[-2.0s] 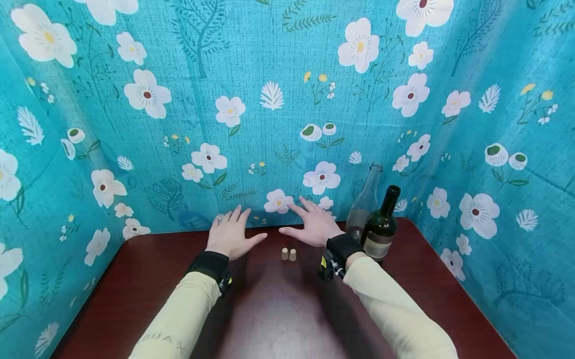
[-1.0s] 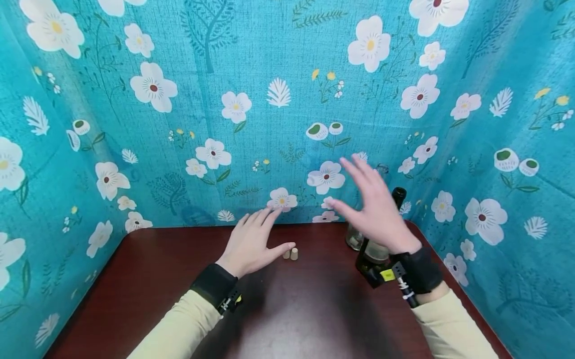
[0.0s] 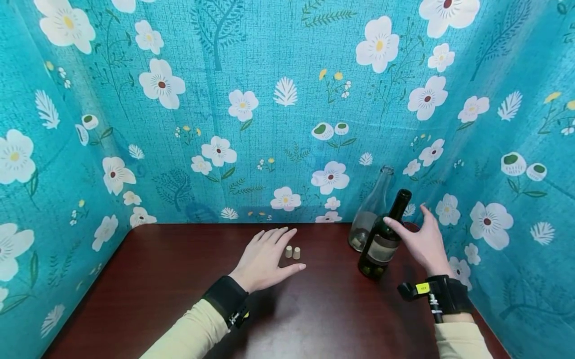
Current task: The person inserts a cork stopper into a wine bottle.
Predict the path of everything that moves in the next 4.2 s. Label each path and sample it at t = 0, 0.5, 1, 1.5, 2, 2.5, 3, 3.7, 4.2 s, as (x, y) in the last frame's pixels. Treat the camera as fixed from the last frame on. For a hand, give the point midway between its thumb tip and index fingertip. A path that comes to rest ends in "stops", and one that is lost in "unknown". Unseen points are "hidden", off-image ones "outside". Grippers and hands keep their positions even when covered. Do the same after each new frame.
dark green wine bottle: (384, 238) (385, 237) (383, 238) (363, 217) (328, 211) (295, 242) (286, 257) (282, 264) (281, 264)
left hand: (293, 246) (297, 250) (298, 251) (309, 245) (310, 229) (291, 237) (281, 253) (278, 260) (281, 260)
right hand: (401, 210) (382, 225) (379, 227) (355, 210) (316, 210) (282, 237) (273, 253) (269, 259) (283, 267)

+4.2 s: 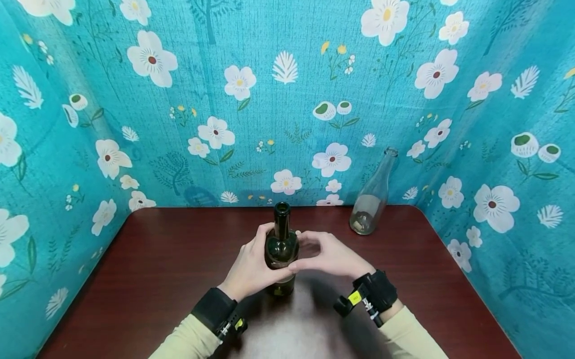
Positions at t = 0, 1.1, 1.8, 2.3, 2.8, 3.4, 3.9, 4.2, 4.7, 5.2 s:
small tan cork stopper: hidden (299, 234) (308, 229) (313, 218) (319, 195) (303, 173) (288, 187) (284, 197) stops
right hand: (283, 252) (289, 237) (297, 224) (304, 214) (306, 193) (292, 173) (280, 189) (274, 198) (272, 203) (270, 210)

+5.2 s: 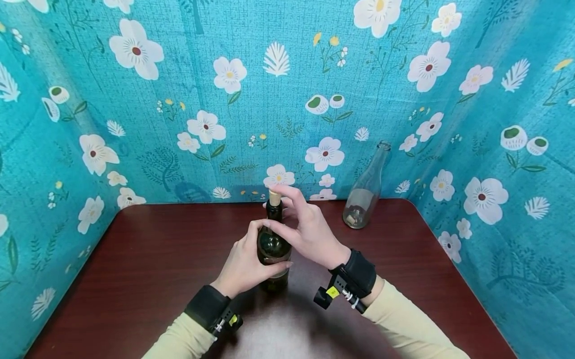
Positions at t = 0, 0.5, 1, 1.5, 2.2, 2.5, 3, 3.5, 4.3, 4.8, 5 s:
dark green wine bottle: (274, 247) (274, 247) (275, 247) (273, 245) (264, 238) (232, 222) (180, 211) (159, 209) stops
small tan cork stopper: (275, 197) (274, 198) (274, 197) (274, 197) (260, 188) (216, 168) (155, 154) (131, 154) (123, 158) stops
left hand: (273, 243) (273, 243) (273, 242) (271, 261) (260, 249) (229, 231) (177, 219) (155, 218) (153, 221) (152, 217) (163, 215)
right hand: (263, 207) (262, 207) (265, 208) (268, 241) (263, 250) (251, 271) (307, 250) (340, 232) (367, 172) (360, 180) (359, 182)

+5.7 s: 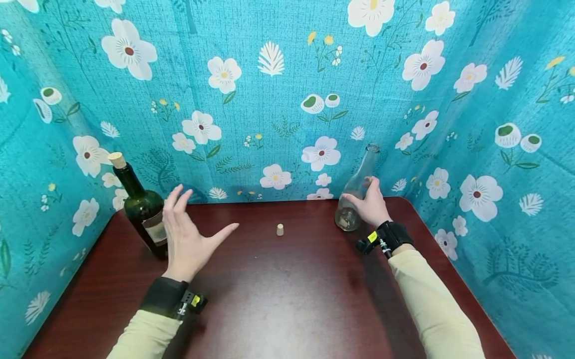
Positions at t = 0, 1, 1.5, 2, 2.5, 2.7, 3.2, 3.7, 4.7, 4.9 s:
clear glass bottle: (356, 192) (311, 194) (288, 207) (283, 234) (281, 255) (280, 257) stops
left hand: (206, 209) (278, 223) (278, 223) (274, 243) (272, 261) stops
right hand: (349, 186) (301, 191) (279, 213) (271, 237) (269, 254) (268, 255) (270, 257) (283, 236) (275, 228) (280, 225)

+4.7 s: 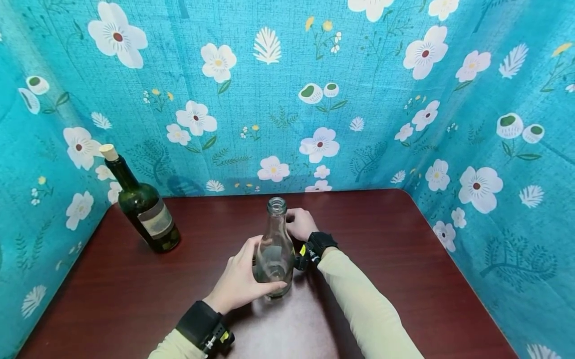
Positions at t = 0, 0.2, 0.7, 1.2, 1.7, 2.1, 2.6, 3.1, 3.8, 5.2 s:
clear glass bottle: (274, 253) (274, 254) (274, 254) (274, 254) (274, 254) (273, 254) (273, 254) (273, 254) (273, 255) (187, 242)
small tan cork stopper: hidden hidden (312, 201) (316, 165) (293, 168) (281, 186) (275, 197) (276, 199) (277, 198) (159, 184)
left hand: (270, 259) (270, 260) (270, 259) (270, 260) (269, 260) (269, 260) (269, 260) (269, 260) (269, 260) (187, 249)
right hand: (273, 222) (278, 218) (294, 193) (301, 158) (284, 166) (274, 186) (268, 199) (262, 209) (264, 208) (279, 260)

